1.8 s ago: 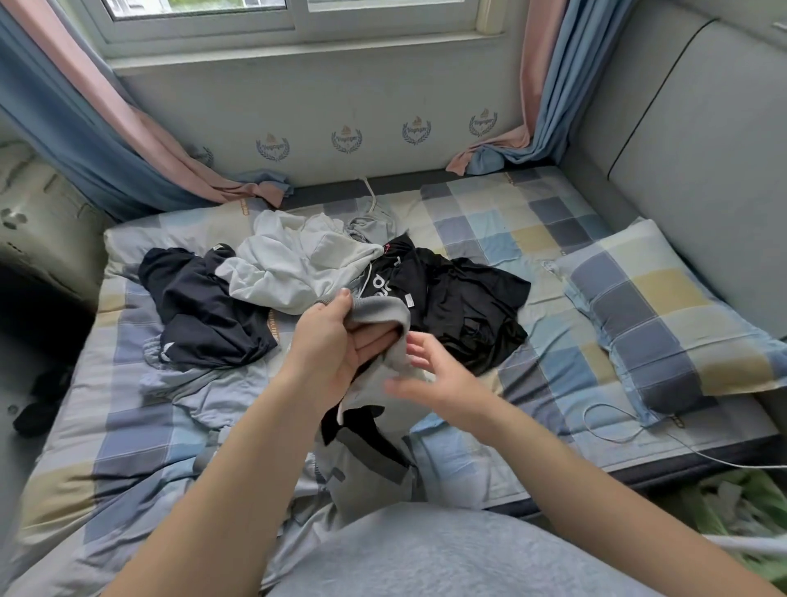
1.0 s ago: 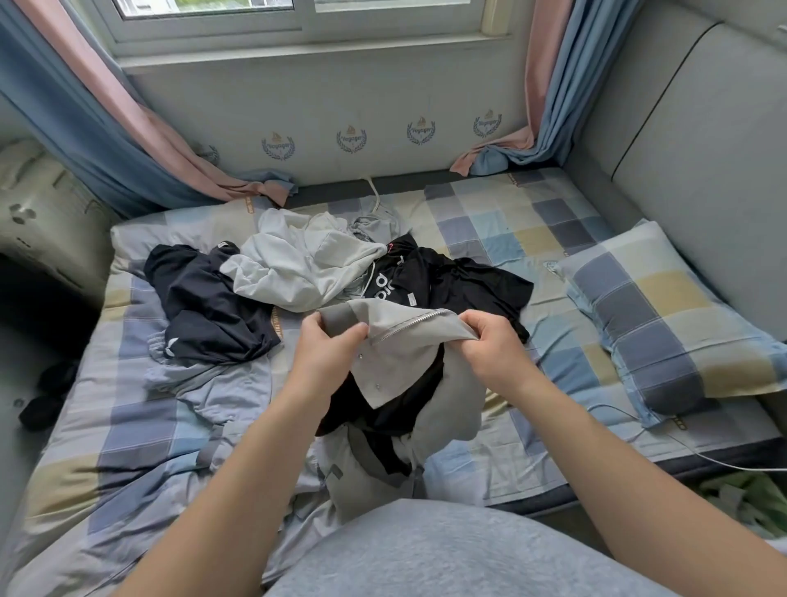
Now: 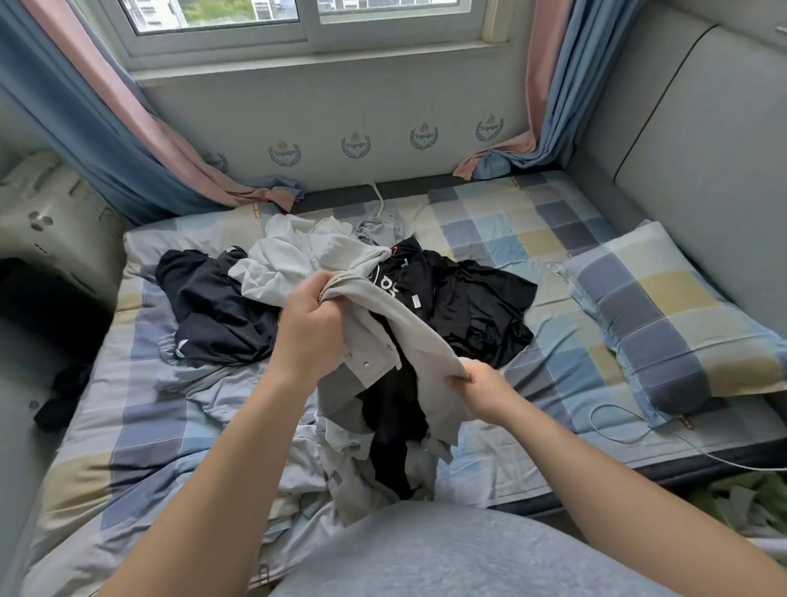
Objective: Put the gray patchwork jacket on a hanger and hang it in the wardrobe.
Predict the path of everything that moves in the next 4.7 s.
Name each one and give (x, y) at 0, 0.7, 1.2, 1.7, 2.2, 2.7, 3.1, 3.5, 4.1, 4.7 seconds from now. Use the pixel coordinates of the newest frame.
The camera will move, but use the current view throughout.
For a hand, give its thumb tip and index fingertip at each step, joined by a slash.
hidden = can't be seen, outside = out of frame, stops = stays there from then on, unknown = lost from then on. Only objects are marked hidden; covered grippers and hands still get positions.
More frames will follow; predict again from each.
gray patchwork jacket: (387, 394) (428, 393) (411, 389) (382, 404) (396, 409) (432, 422) (420, 412) (409, 420) (462, 377) outside
left hand: (332, 310)/(361, 293) (436, 360)/(386, 316) (395, 341)/(390, 371) (350, 306)/(371, 315) (331, 311)/(358, 314) (448, 371)/(434, 342) (408, 322)/(400, 338) (355, 323)/(369, 338) (412, 270)/(401, 293) (425, 576)/(401, 565)
right hand: (451, 380)/(456, 390) (430, 289)/(431, 306) (450, 282)/(452, 274) (398, 409)/(404, 370) (447, 376)/(446, 385) (438, 325)/(444, 339) (466, 358)/(462, 356) (502, 364)/(484, 355) (592, 209)/(566, 226) outside

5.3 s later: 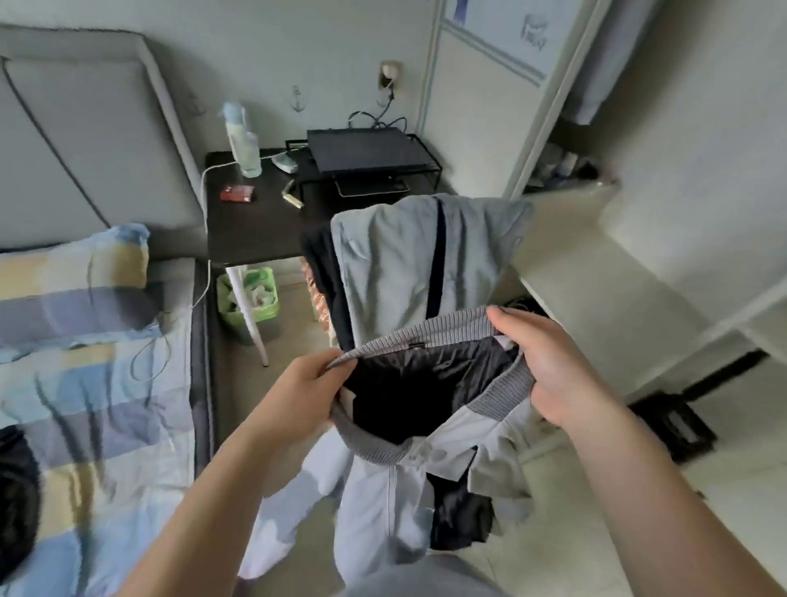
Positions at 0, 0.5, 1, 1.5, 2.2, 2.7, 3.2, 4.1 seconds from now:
gray patchwork jacket: (418, 462) (631, 271) (738, 80) outside outside outside outside outside
left hand: (348, 360)/(353, 385) (580, 159)/(574, 182) outside outside outside outside outside unknown
right hand: (482, 311)/(470, 319) (737, 144)/(694, 182) outside outside outside unknown

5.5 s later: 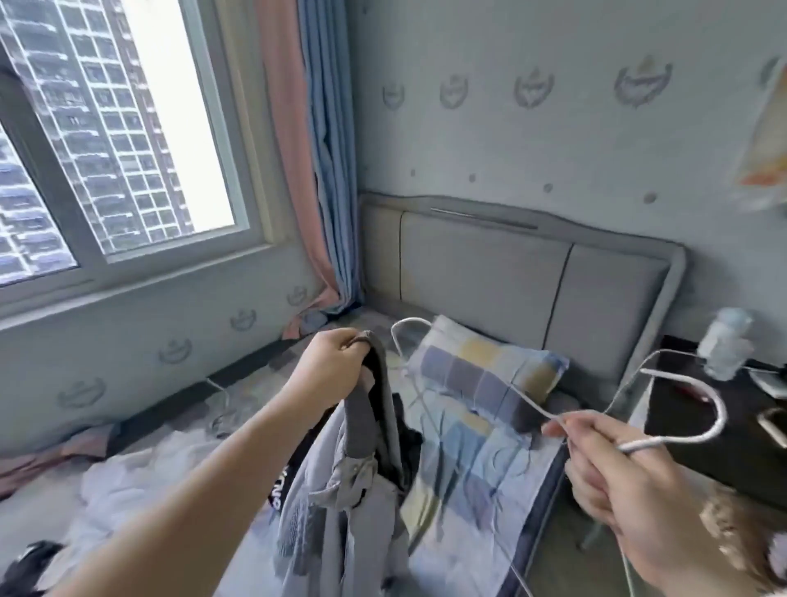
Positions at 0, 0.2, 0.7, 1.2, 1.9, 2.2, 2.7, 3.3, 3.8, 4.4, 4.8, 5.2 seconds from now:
gray patchwork jacket: (344, 486) (321, 588) outside outside outside outside outside outside outside outside (441, 592) (458, 578)
white wire hanger: (547, 474) (506, 578) outside outside (468, 586) (443, 576) (405, 530) (399, 534) (383, 559) (406, 532) (410, 515) (404, 503)
left hand: (358, 345)/(365, 363) (333, 448)/(340, 467) (355, 521)/(354, 547) (419, 558)/(432, 559) (388, 549)/(391, 549) (421, 560)/(421, 563) (364, 514)/(365, 540) (372, 524)/(366, 554) (351, 554)/(338, 573) (378, 557)/(379, 584) (356, 537)/(363, 556) (336, 512)/(335, 539)
right hand: (573, 428)/(546, 440) (528, 537)/(511, 555) (501, 583)/outside (437, 576)/outside (495, 551)/(482, 570) (454, 557)/(457, 594) outside/(431, 566) outside outside (481, 516)/(469, 518) (531, 506)/(517, 464) (591, 513)/(583, 517)

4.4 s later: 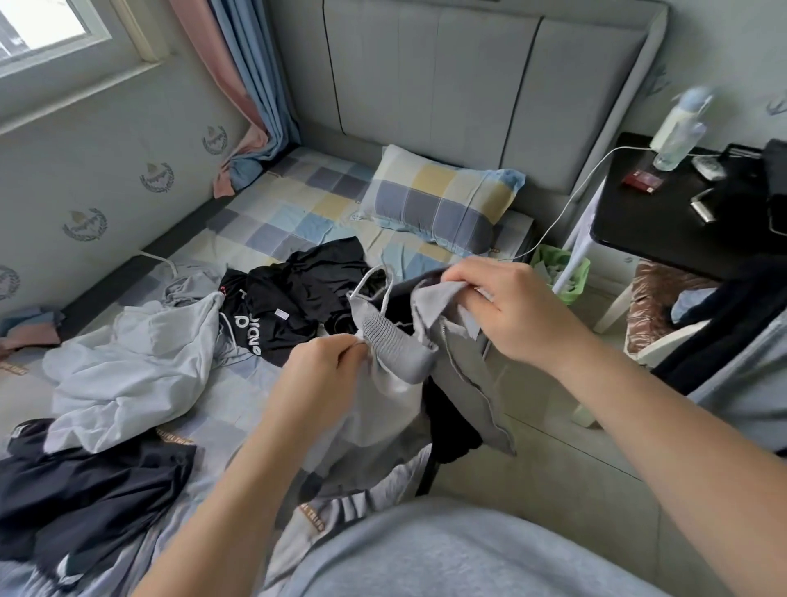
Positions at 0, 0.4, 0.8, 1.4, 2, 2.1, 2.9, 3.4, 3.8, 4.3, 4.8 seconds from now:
gray patchwork jacket: (400, 382) (421, 355) (436, 343) (403, 402) (428, 392) (426, 392) (419, 390) (443, 409) (410, 401) (412, 382) (430, 367)
white wire hanger: (381, 320) (383, 299) (375, 285) (410, 327) (460, 304) (454, 305) (437, 309) (456, 330) (403, 309) (380, 313) (421, 306)
left hand: (357, 345)/(361, 365) (329, 327)/(340, 341) (302, 307)/(305, 326) (349, 315)/(359, 334) (295, 266)/(296, 288) (298, 264)/(296, 287) (372, 264)/(376, 270) (401, 309)/(399, 315) (334, 276)/(343, 287) (323, 286)/(323, 299) (364, 271)/(371, 289)
right hand: (456, 286)/(444, 292) (510, 260)/(496, 221) (558, 274)/(550, 279) (462, 300)/(472, 321) (500, 273)/(495, 295) (493, 274)/(495, 300) (474, 289)/(497, 328) (498, 255)/(489, 294) (522, 334)/(511, 345) (584, 305)/(572, 295) (530, 317)/(520, 315)

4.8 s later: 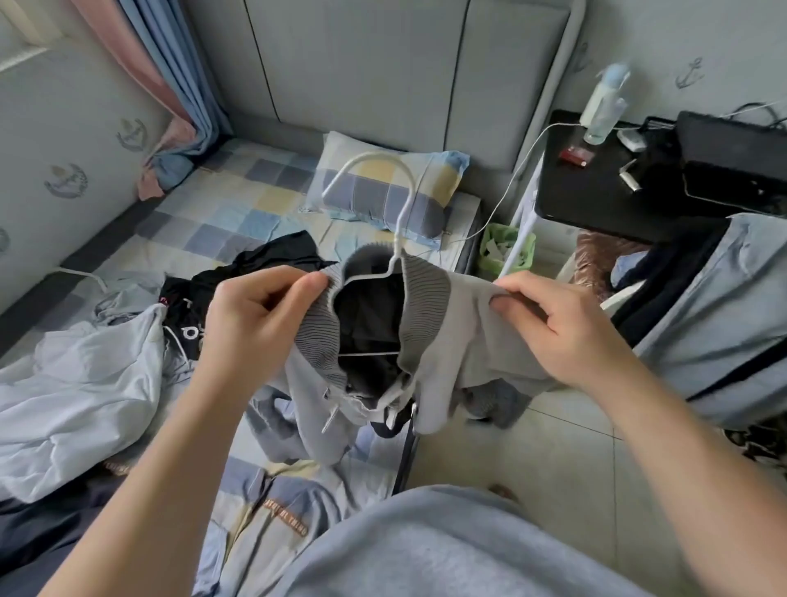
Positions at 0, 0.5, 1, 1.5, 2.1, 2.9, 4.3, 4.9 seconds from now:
gray patchwork jacket: (400, 363) (525, 398) outside outside outside outside hidden hidden
white wire hanger: (384, 302) (621, 324) outside outside outside outside hidden hidden
left hand: (319, 271)/(329, 289) (383, 325)/(385, 322) (601, 318)/(606, 341) outside outside outside unknown
right hand: (493, 300)/(483, 299) (683, 344)/(679, 368) outside outside outside outside unknown

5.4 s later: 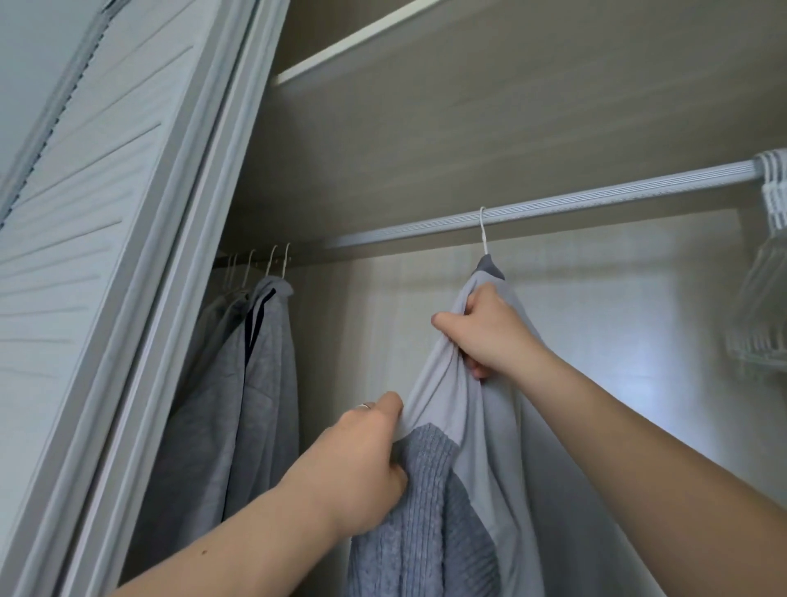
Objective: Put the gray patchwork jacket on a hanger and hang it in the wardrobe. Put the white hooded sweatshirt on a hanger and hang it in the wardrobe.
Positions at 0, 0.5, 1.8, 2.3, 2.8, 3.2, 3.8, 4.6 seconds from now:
gray patchwork jacket: (461, 455) (418, 483) (291, 495) outside hidden hidden hidden hidden
white wire hanger: (487, 277) (436, 285) (312, 289) (263, 311) hidden hidden hidden hidden
left hand: (390, 455)/(388, 441) (336, 494)/(341, 476) (219, 468)/(217, 458) unknown
right hand: (436, 318)/(463, 316) (410, 324)/(422, 316) (289, 380)/(299, 343) outside unknown

